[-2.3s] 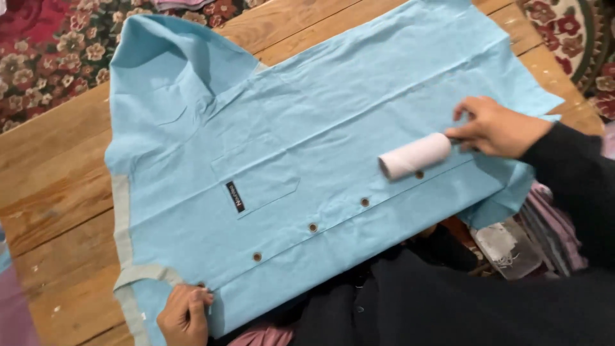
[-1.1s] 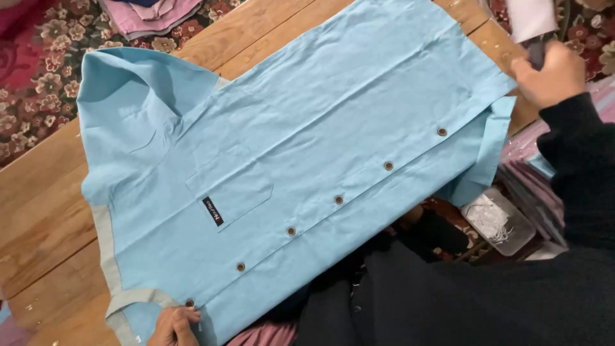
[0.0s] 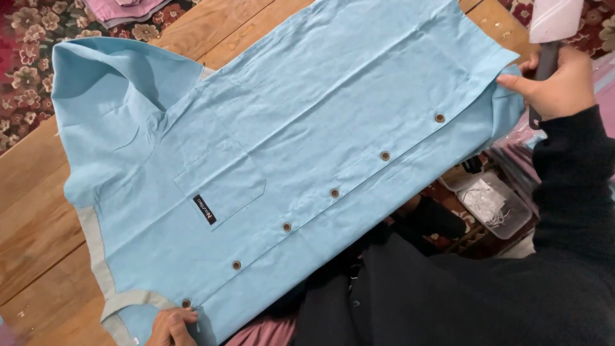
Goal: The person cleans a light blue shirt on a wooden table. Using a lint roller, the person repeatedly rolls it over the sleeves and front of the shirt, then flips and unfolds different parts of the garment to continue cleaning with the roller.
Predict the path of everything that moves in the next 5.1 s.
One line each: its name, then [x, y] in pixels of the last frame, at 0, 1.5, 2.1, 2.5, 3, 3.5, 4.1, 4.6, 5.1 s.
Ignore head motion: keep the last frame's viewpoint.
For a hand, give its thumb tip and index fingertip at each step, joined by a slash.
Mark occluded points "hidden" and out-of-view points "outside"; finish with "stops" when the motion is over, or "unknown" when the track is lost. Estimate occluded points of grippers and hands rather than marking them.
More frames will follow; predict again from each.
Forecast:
light blue button-up shirt: [288, 197] [285, 205] [284, 210] [284, 210] [284, 210] [284, 210] [284, 210] [292, 217] [264, 165]
lint roller with gray handle: [553, 27] [557, 29] [475, 63] [462, 61] [360, 76] [340, 53] [410, 4] [425, 6] outside
left hand: [169, 308]/[193, 314] [169, 317]/[193, 322] [196, 301]/[178, 283] [195, 304]/[178, 286] [191, 307]/[174, 290] [186, 307]/[171, 291] [194, 310]/[168, 288] [193, 313]/[168, 292] [116, 238]/[104, 216]
right hand: [499, 78]/[530, 75] [523, 54]/[560, 44] [488, 103]/[491, 100] [479, 103]/[479, 98] [398, 106]/[390, 89] [380, 86]/[370, 66] [436, 37]/[442, 18] [447, 29]/[459, 18] outside

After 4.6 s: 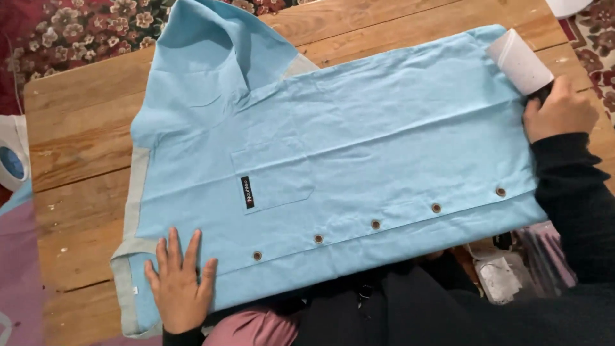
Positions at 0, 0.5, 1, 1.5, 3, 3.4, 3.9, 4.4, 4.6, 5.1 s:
light blue button-up shirt: [322, 213] [314, 156] [302, 136] [308, 132] [316, 116] [320, 119] [309, 125] [314, 117] stops
lint roller with gray handle: [528, 72] outside outside outside [334, 168] [525, 76] [345, 138] [517, 83] [414, 97] [478, 83]
left hand: [211, 260]/[196, 232] [173, 165]/[169, 141] [161, 121]/[155, 101] [171, 132]/[159, 109] [123, 145]/[115, 166] [124, 148]/[125, 174] [149, 189]/[142, 183] [151, 206]/[154, 193] stops
right hand: [540, 101]/[557, 95] [508, 13]/[516, 3] unknown

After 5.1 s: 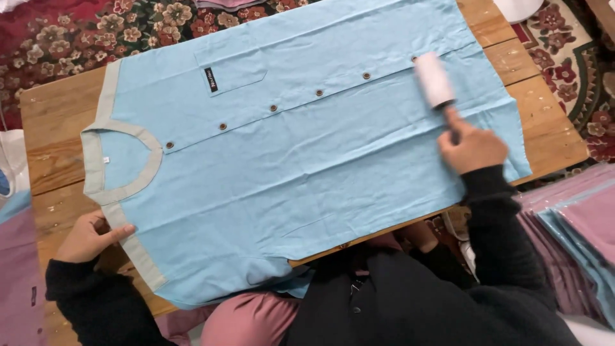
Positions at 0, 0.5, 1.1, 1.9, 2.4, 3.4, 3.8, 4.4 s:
light blue button-up shirt: [293, 133] [292, 133] [290, 134] [284, 132] [283, 125] [289, 127] [283, 130] [278, 111]
lint roller with gray handle: [438, 90] [392, 111] [483, 104] [495, 136] [404, 176] [464, 138] [339, 151] [296, 151]
left hand: [133, 229]/[135, 214] [130, 228]/[130, 214] [128, 234]/[127, 221] [126, 235]/[120, 227] [137, 245]/[132, 231] [138, 233]/[134, 235] [137, 243]/[88, 232] [148, 248]/[130, 231]
right hand: [447, 134]/[449, 111] [395, 162]/[398, 129] [461, 151]/[479, 126] [475, 185]/[487, 163] [444, 212]/[430, 191] [461, 188]/[471, 172] [381, 190]/[370, 160] [340, 179]/[323, 157]

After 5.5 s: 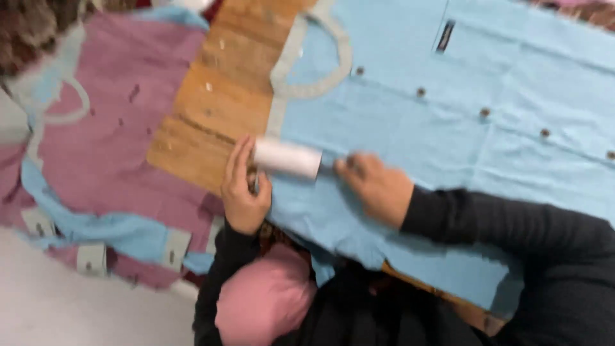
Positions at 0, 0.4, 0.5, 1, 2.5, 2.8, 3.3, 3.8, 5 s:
light blue button-up shirt: [485, 144] [485, 153] [485, 156] [494, 164] [505, 145] stops
lint roller with gray handle: [301, 161] [341, 161] [341, 205] [357, 168] [363, 162] [362, 162] [360, 161] [336, 170] [332, 187]
left hand: [261, 173]/[254, 140] [263, 177]/[260, 149] [263, 177]/[262, 149] [265, 180]/[264, 151] [328, 229]/[333, 198] [309, 218]/[315, 205] [302, 204]/[299, 205] [232, 208]/[230, 208] [191, 193]/[227, 199]
right hand: [368, 178]/[340, 161] [400, 196]/[382, 173] [405, 222]/[383, 202] [413, 206]/[392, 185] [410, 204]/[401, 181] [408, 200]/[400, 179] [407, 200]/[397, 176] [401, 176]/[378, 160] [398, 209]/[379, 190]

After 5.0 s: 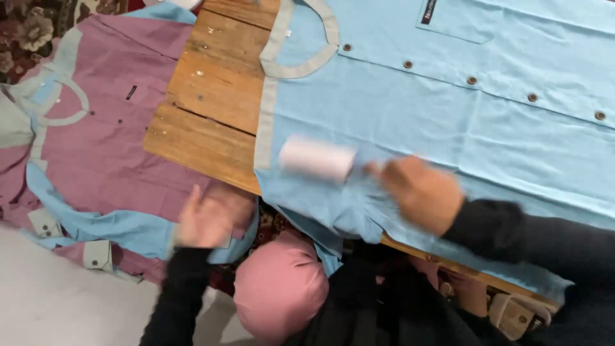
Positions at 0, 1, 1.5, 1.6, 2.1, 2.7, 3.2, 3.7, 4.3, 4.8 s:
light blue button-up shirt: [478, 117] [478, 117] [478, 117] [478, 117] [478, 117] [478, 117] [478, 117] [478, 117] [492, 94] [462, 111]
lint roller with gray handle: [332, 161] [435, 170] [613, 221] [484, 188] outside [521, 122] [579, 152] outside outside outside
left hand: [194, 183]/[230, 186] [310, 145]/[309, 100] [317, 138]/[315, 97] [316, 136]/[312, 95] [315, 131]/[310, 92] [306, 130]/[305, 91] [305, 126]/[300, 89] [303, 129]/[286, 90] [269, 114]/[255, 107] [210, 143]/[203, 117]
right hand: [397, 177]/[378, 160] [481, 224]/[475, 190] [568, 273]/[595, 253] [482, 254]/[498, 227] outside [529, 176]/[535, 155] [554, 216]/[582, 185] outside outside outside

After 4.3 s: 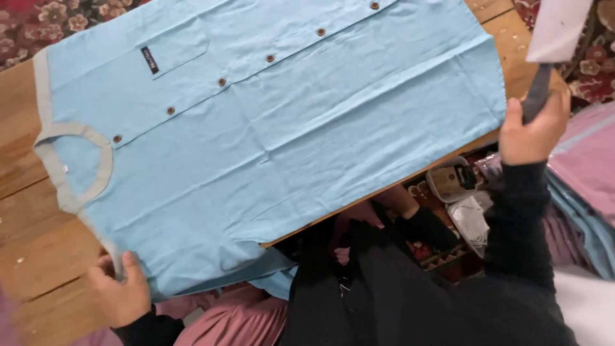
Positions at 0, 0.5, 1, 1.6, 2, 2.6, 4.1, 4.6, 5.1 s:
light blue button-up shirt: [252, 111] [239, 145] [316, 199] [296, 179] [249, 226] [296, 264] [279, 160] [279, 162] [293, 161]
lint roller with gray handle: [553, 43] [470, 32] [423, 32] [374, 32] [359, 61] [512, 86] outside outside outside
left hand: [126, 257]/[109, 264] [77, 345]/[53, 330] unknown
right hand: [514, 102]/[526, 102] [464, 95]/[485, 95] [559, 109]/[569, 130] [406, 74]/[418, 68] [383, 104]/[392, 90] [495, 149]/[509, 144] [474, 13]/outside outside [418, 1]/outside

